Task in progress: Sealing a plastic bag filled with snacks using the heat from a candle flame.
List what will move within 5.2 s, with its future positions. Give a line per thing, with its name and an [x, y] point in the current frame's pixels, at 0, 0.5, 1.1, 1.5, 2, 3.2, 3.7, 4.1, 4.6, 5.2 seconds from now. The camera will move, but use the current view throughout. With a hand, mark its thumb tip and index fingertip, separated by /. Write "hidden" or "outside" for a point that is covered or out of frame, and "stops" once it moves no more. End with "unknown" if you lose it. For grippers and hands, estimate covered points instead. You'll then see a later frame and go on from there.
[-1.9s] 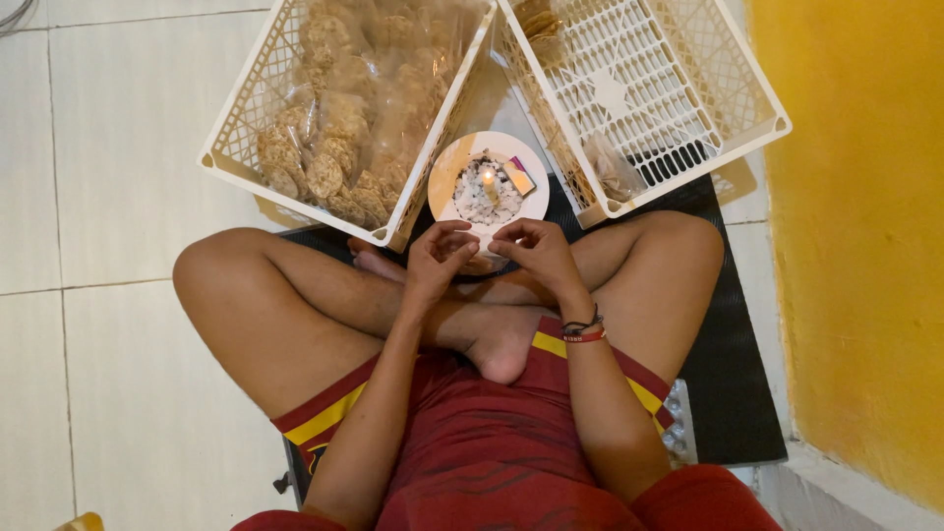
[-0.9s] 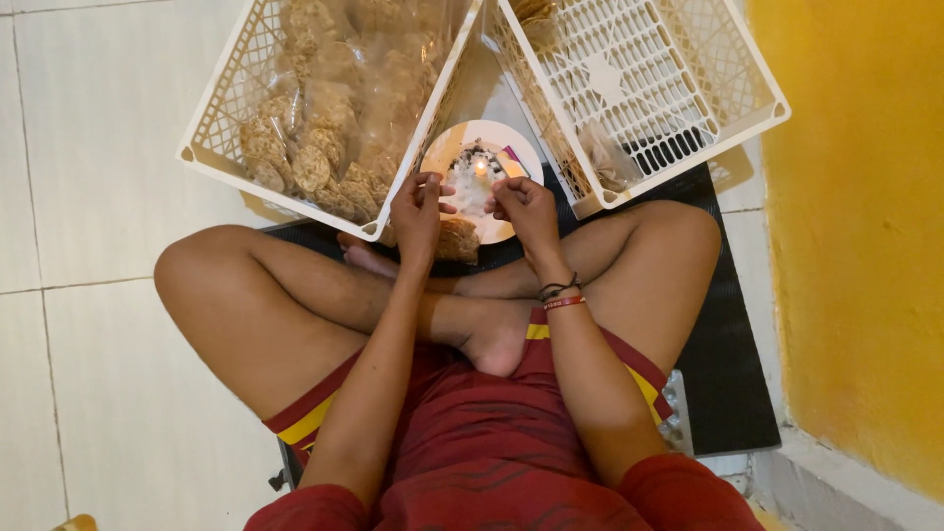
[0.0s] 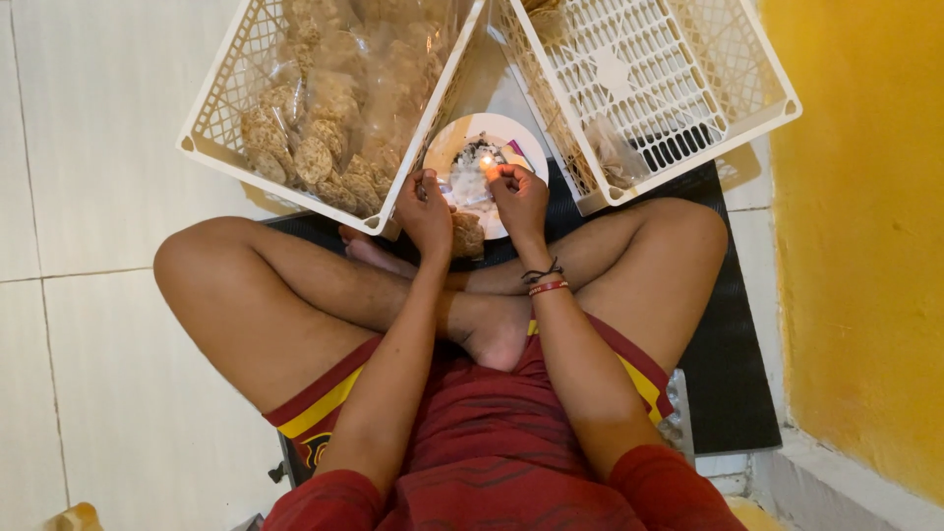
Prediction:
clear plastic bag of snacks: [468, 220] [471, 218] [477, 218] [471, 216] [464, 221] [485, 249] [479, 239] [467, 225] stops
left hand: [428, 174]/[435, 172] [428, 173]/[435, 171] [441, 173]/[448, 172] [430, 172]/[436, 170] [423, 188]/[431, 188] [463, 212]/[470, 217] [445, 199]/[454, 203] [432, 176]/[439, 175] [425, 173]/[431, 170] [421, 178]/[427, 176]
right hand: [493, 178]/[491, 175] [498, 179]/[495, 174] [502, 179]/[499, 174] [493, 173]/[491, 169] [491, 190]/[491, 187] [489, 208]/[485, 202] [486, 215]/[487, 207] [482, 186]/[485, 186] [480, 177]/[479, 179] [477, 173]/[478, 177]

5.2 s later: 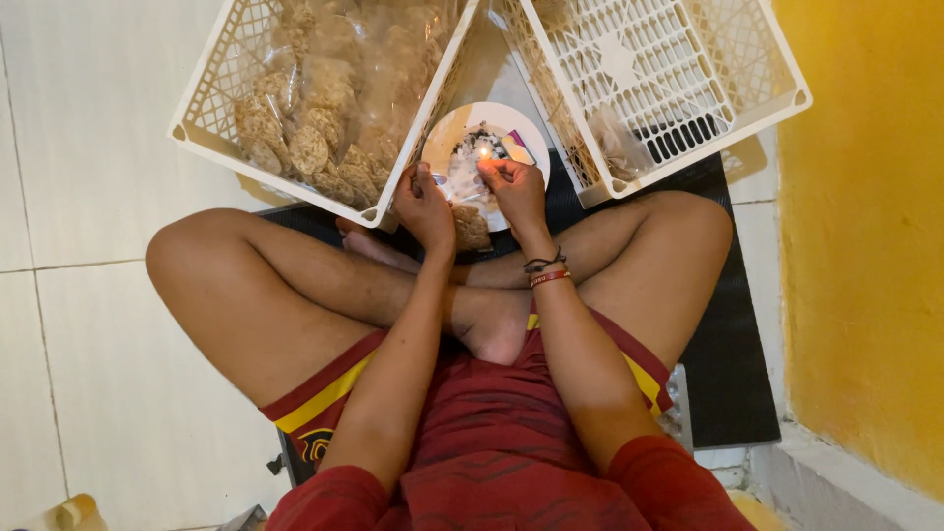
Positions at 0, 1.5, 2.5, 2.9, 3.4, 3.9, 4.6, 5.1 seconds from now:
clear plastic bag of snacks: [469, 212] [485, 211] [485, 208] [503, 214] [513, 216] [498, 213] [474, 213] [465, 237]
left hand: [420, 168]/[426, 166] [446, 161]/[450, 161] [443, 159]/[449, 160] [462, 164]/[467, 164] [473, 171]/[481, 171] [456, 164]/[463, 165] [428, 171]/[434, 172] [430, 199]/[439, 202]
right hand: [478, 164]/[479, 167] [503, 164]/[503, 165] [500, 162]/[501, 164] [523, 167]/[522, 170] [536, 169]/[533, 173] [517, 162]/[516, 166] [488, 166]/[487, 168] [488, 208]/[487, 199]

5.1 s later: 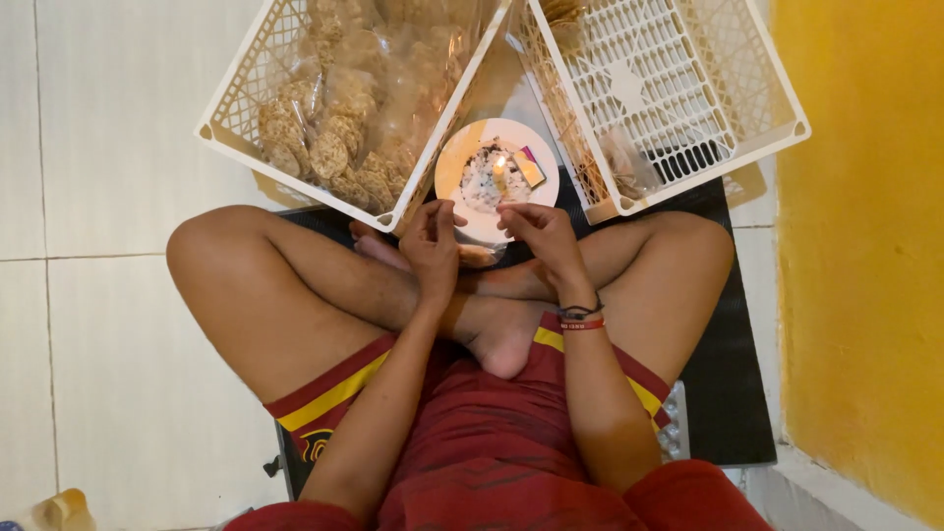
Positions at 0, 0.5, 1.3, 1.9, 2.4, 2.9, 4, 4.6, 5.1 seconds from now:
clear plastic bag of snacks: [478, 240] [482, 253] [496, 259] [485, 239] [471, 223] [473, 220] [481, 238] [491, 255] [492, 254]
left hand: [447, 201]/[455, 205] [462, 215]/[467, 220] [486, 222]/[487, 228] [474, 192]/[480, 206] [472, 164]/[471, 173] [480, 155]/[478, 163] [476, 192]/[477, 199] [489, 217]/[487, 231] [479, 213]/[482, 225]
right hand: [501, 215]/[500, 207] [489, 231]/[489, 229] [496, 224]/[494, 219] [500, 217]/[496, 217] [489, 202]/[488, 208] [490, 197]/[490, 201] [494, 230]/[492, 218] [510, 203]/[498, 199] [514, 197]/[492, 211]

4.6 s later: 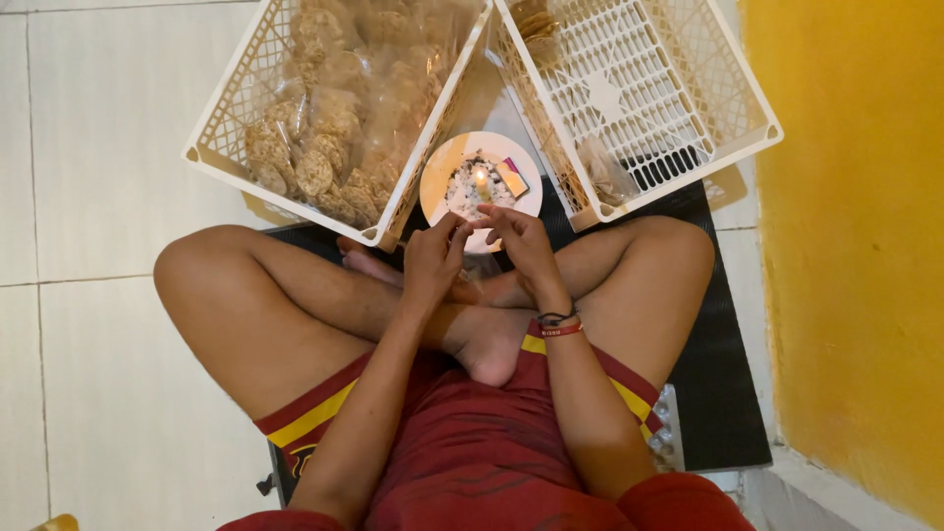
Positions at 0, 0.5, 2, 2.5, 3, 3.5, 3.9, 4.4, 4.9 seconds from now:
clear plastic bag of snacks: [474, 260] [473, 258] [459, 232] [456, 224] [464, 230] [459, 226] [459, 223] [472, 243] [475, 261]
left hand: [468, 223]/[467, 236] [458, 219]/[462, 230] [444, 174]/[446, 181] [440, 160]/[446, 170] [457, 169]/[456, 177] [445, 165]/[448, 174] [446, 160]/[447, 169] [448, 189]/[453, 200] [464, 213]/[464, 219]
right hand: [490, 209]/[478, 206] [492, 202]/[472, 218] [487, 216]/[488, 216] [481, 209]/[483, 209] [494, 216]/[496, 217] [488, 207]/[489, 209] [489, 205]/[490, 207] [500, 219]/[501, 207] [495, 200]/[476, 216]

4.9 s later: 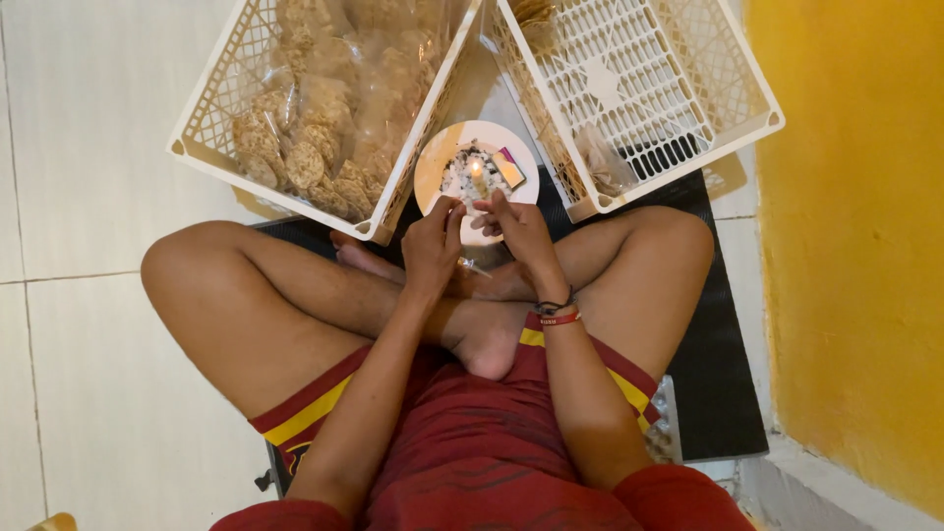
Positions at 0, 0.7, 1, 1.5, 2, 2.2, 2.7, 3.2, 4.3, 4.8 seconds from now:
clear plastic bag of snacks: [474, 255] [451, 216] [448, 207] [447, 208] [464, 238] [462, 232] [465, 225] [471, 223] [461, 231] [453, 244]
left hand: [462, 206]/[462, 212] [434, 163]/[436, 166] [425, 147]/[429, 154] [412, 161]/[414, 163] [427, 209]/[435, 220] [430, 205]/[432, 212] [429, 188]/[435, 193] [432, 190]/[439, 194] [415, 202]/[420, 206] [421, 225]/[425, 230]
right hand: [493, 192]/[474, 209] [481, 211]/[482, 208] [477, 189]/[474, 193] [477, 179]/[473, 182] [492, 198]/[490, 199] [491, 188]/[489, 192] [490, 179]/[491, 179] [490, 173]/[491, 176] [471, 178]/[472, 178] [479, 223]/[483, 212]

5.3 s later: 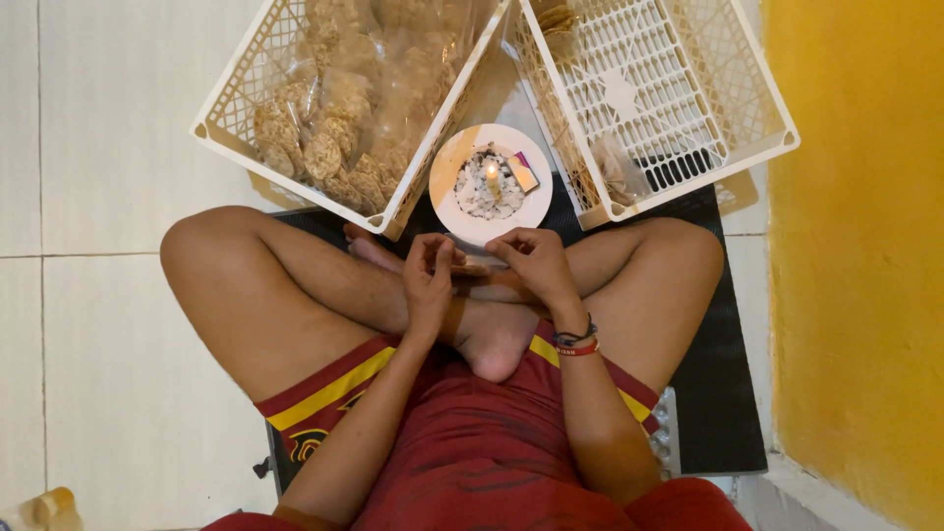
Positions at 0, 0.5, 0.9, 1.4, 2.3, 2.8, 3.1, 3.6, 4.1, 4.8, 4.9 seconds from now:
clear plastic bag of snacks: [472, 267] [471, 255] [459, 250] [463, 251] [468, 247] [480, 249] [475, 254] [494, 286] [515, 329] [521, 289] [524, 285]
left hand: [449, 240]/[452, 240] [443, 235]/[440, 227] [443, 228]/[446, 225] [443, 229]/[448, 219] [466, 231]/[466, 234] [470, 234]/[472, 226] [466, 228]/[470, 224] [486, 248]/[493, 236] [524, 290]/[512, 285] [517, 256]/[512, 254] [518, 256]/[507, 253]
right hand: [498, 238]/[500, 231] [498, 239]/[496, 227] [484, 234]/[479, 216] [490, 228]/[486, 218] [473, 237]/[476, 220] [486, 229]/[487, 226] [491, 238]/[492, 224] [514, 240]/[512, 234] [528, 279]/[529, 281] [545, 259]/[539, 256] [554, 254]/[544, 250]

